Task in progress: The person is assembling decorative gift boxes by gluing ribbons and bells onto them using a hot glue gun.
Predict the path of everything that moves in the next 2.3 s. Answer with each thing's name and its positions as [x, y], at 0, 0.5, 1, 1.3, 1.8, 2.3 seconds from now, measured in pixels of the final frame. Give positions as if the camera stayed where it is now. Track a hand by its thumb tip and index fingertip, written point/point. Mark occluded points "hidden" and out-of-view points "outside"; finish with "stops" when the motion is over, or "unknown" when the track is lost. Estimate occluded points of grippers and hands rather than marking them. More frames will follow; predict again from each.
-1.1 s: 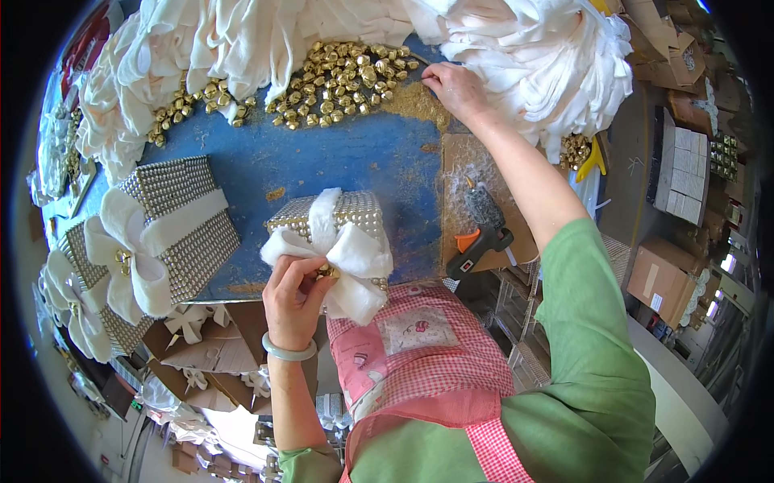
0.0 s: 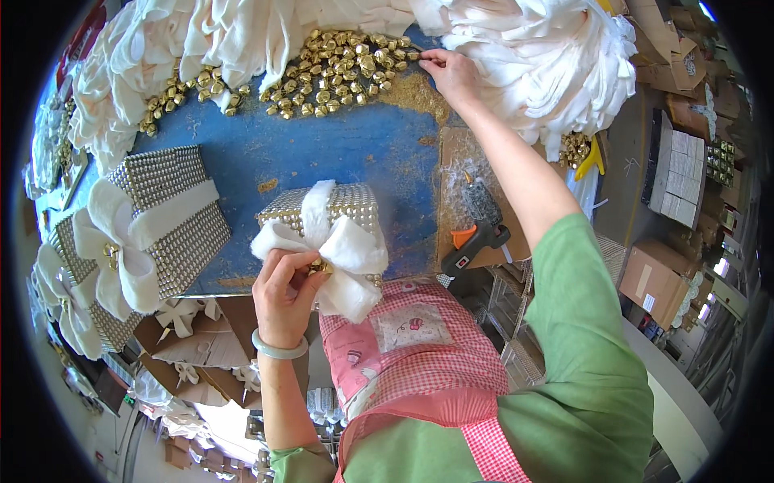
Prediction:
small gold jingle bell: [412, 54] [406, 51] [402, 53] [402, 53] [396, 45] [390, 46]
right hand: [426, 62]/[429, 59] [419, 59]/[424, 58] [434, 57]/[437, 57] [404, 42]/[404, 40] [410, 58]/[411, 54] [431, 40]/[434, 42]

